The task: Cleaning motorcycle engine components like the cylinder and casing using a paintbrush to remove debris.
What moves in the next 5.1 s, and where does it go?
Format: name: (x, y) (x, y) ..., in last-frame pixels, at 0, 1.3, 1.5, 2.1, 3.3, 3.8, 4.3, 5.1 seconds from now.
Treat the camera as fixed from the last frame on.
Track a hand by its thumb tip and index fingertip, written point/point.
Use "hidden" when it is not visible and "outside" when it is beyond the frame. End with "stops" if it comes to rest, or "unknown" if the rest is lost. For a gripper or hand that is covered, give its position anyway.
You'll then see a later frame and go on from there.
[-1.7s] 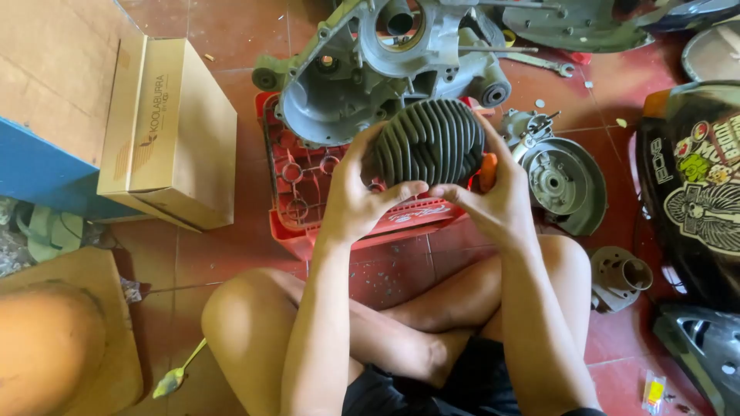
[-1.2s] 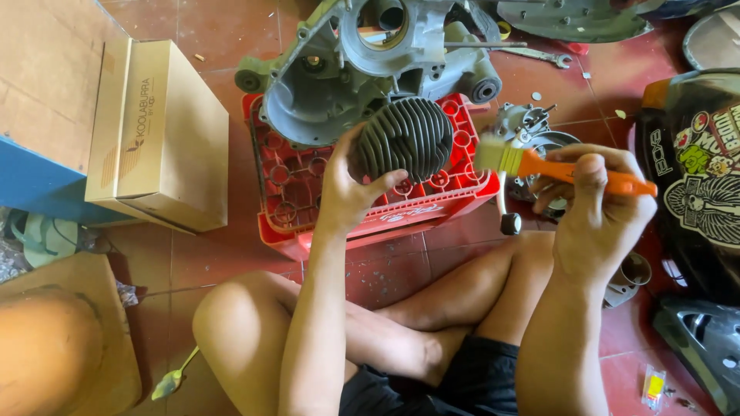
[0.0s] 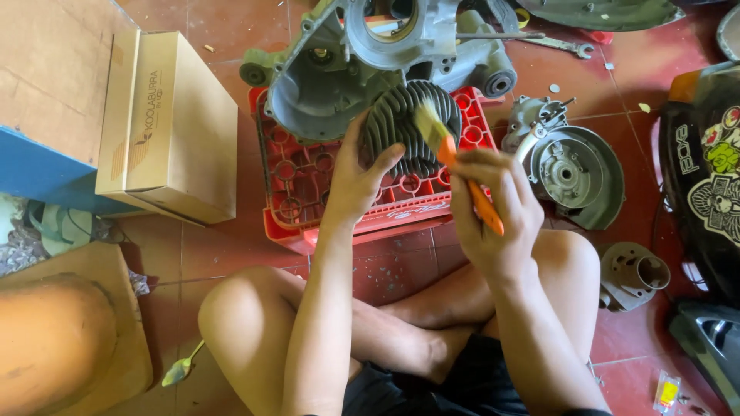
orange-handled paintbrush: (456, 165) (409, 211) (435, 222) (429, 207) (422, 212) (438, 217) (442, 214) (447, 218)
left hand: (406, 149)/(379, 108) (396, 138)/(382, 106) stops
right hand: (456, 171)/(455, 165) (411, 230)/(409, 228) (435, 235)/(435, 230) (428, 214)/(427, 207) (422, 223)/(421, 217) (436, 224)/(435, 219) (442, 221)/(439, 216) (447, 225)/(445, 222)

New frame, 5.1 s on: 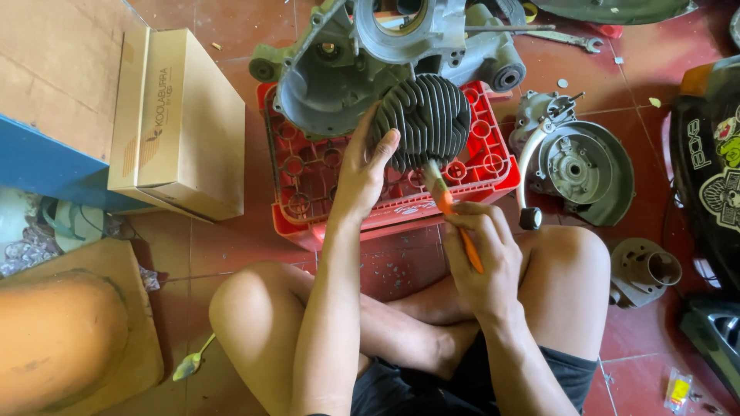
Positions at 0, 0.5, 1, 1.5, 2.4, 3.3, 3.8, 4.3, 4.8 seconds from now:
orange-handled paintbrush: (451, 213) (454, 209) (510, 213) (523, 205) (456, 218) (479, 213) (493, 203) (494, 195) (499, 181)
left hand: (399, 133)/(384, 102) (400, 132)/(385, 101) (395, 133)/(381, 103) (424, 151)/(392, 109) (418, 153)/(389, 111) stops
right hand: (451, 220)/(449, 217) (456, 218)/(454, 213) (508, 218)/(519, 218) (516, 207)/(524, 201) (445, 230)/(448, 228) (477, 218)/(479, 202) (484, 212)/(489, 193) (484, 200)/(489, 183) (489, 188)/(494, 169)

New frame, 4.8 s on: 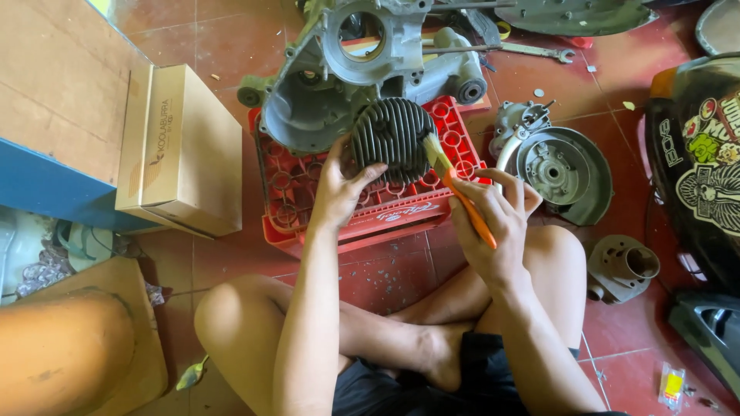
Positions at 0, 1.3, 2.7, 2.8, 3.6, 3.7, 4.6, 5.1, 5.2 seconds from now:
black finned cylinder head: (394, 139) (394, 140) (395, 140) (393, 141) (395, 142) (393, 141) (395, 152) (385, 143) (377, 147)
orange-handled paintbrush: (458, 191) (469, 213) (458, 200) (452, 206) (480, 192) (506, 153) (509, 173) (512, 156) (488, 141)
right hand: (450, 197)/(452, 180) (462, 218)/(468, 204) (453, 200)/(452, 190) (450, 209)/(445, 198) (475, 194)/(474, 187) (505, 158)/(503, 146) (518, 175)/(520, 169) (510, 161)/(514, 155) (473, 158)/(474, 140)

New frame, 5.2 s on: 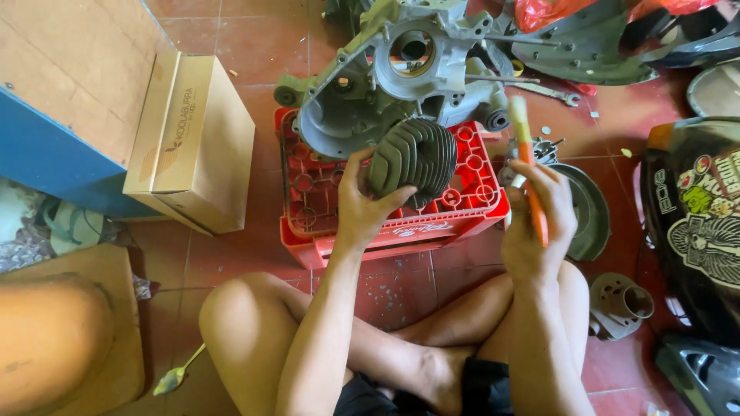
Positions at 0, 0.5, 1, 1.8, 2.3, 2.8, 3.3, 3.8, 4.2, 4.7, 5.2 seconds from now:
black finned cylinder head: (413, 161) (413, 203) (410, 172) (397, 170) (401, 168) (397, 162) stops
orange-handled paintbrush: (528, 168) (471, 169) (493, 184) (480, 166) (527, 200) (485, 217) (452, 243) (416, 249) (398, 247) (414, 249) (426, 249)
left hand: (419, 189)/(385, 144) (414, 217)/(403, 162) (423, 205)/(389, 151) (397, 179)/(377, 141) (400, 173)/(382, 137) (389, 161)/(376, 133) (376, 156)/(373, 137) (368, 155)/(370, 137) stops
right hand: (511, 182)/(515, 165) (412, 233)/(467, 166) (471, 191)/(498, 178) (476, 179)/(467, 149) (530, 202)/(517, 186) (480, 220)/(485, 209) (447, 242)/(452, 232) (407, 251)/(411, 238) (389, 249)/(393, 237) (405, 247)/(408, 239) (420, 252)/(423, 241)

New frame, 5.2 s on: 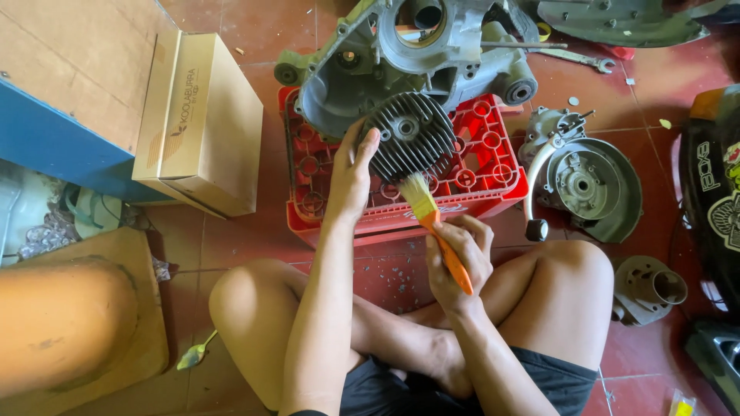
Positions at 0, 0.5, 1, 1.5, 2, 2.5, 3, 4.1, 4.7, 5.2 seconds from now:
orange-handled paintbrush: (436, 231) (441, 220) (444, 211) (455, 203) (446, 203) (447, 200) (459, 212) (460, 207) (512, 208) (452, 199)
left hand: (376, 131)/(377, 114) (377, 132)/(378, 115) (375, 135)/(377, 116) (376, 133)/(377, 115) (376, 134)/(377, 115) (375, 134)/(377, 115) (374, 132)/(376, 114) (376, 132)/(377, 113) (404, 145)/(385, 114) (405, 152)/(386, 121)
right hand: (429, 234)/(433, 223) (433, 219)/(438, 207) (435, 213)/(442, 200) (452, 207)/(457, 194) (435, 212)/(435, 201) (437, 216)/(431, 210) (451, 226)/(441, 222) (449, 210)/(441, 214) (495, 217)/(494, 205) (445, 206)/(454, 184)

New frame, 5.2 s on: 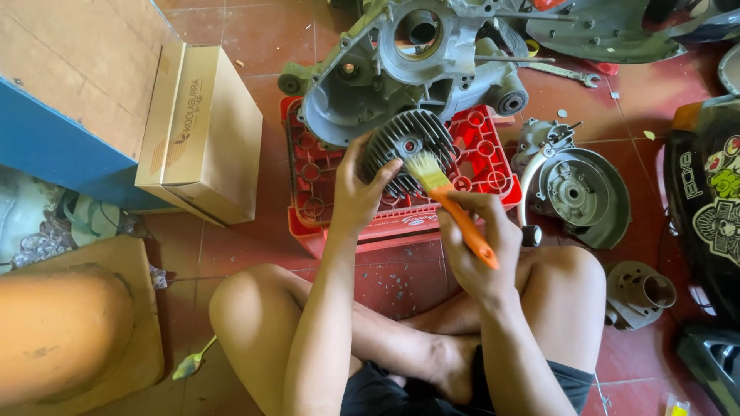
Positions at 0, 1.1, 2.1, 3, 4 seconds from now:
orange-handled paintbrush: (451, 207) (432, 194) (451, 181) (428, 193) (439, 185)
left hand: (405, 162)/(387, 132) (387, 155)/(389, 133) stops
right hand: (444, 214)/(453, 192) (425, 192)/(428, 182) (441, 187)/(446, 171) (421, 196)/(422, 178) (431, 190)/(436, 169)

